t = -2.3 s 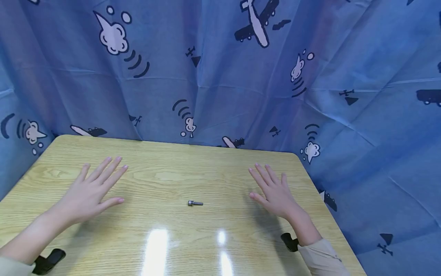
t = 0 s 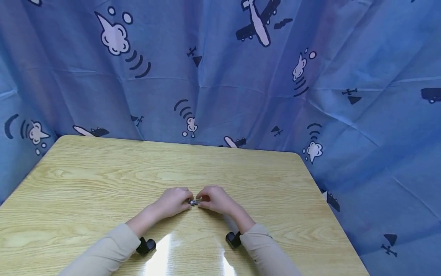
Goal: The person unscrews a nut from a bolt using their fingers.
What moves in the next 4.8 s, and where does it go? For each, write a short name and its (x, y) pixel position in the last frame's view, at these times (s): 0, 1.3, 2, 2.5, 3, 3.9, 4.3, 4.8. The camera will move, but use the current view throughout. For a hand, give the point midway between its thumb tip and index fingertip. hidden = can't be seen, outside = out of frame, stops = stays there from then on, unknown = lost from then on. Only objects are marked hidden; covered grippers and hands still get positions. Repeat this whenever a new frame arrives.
silver metal bolt: (196, 202) (199, 196) (199, 194) (199, 195) (195, 193) (194, 193) stops
small silver hex nut: (194, 202) (197, 196) (197, 194) (196, 195) (196, 193) (196, 193) stops
left hand: (199, 204) (203, 197) (203, 194) (203, 196) (202, 194) stops
right hand: (204, 202) (206, 197) (207, 195) (207, 197) (203, 193) (202, 188) stops

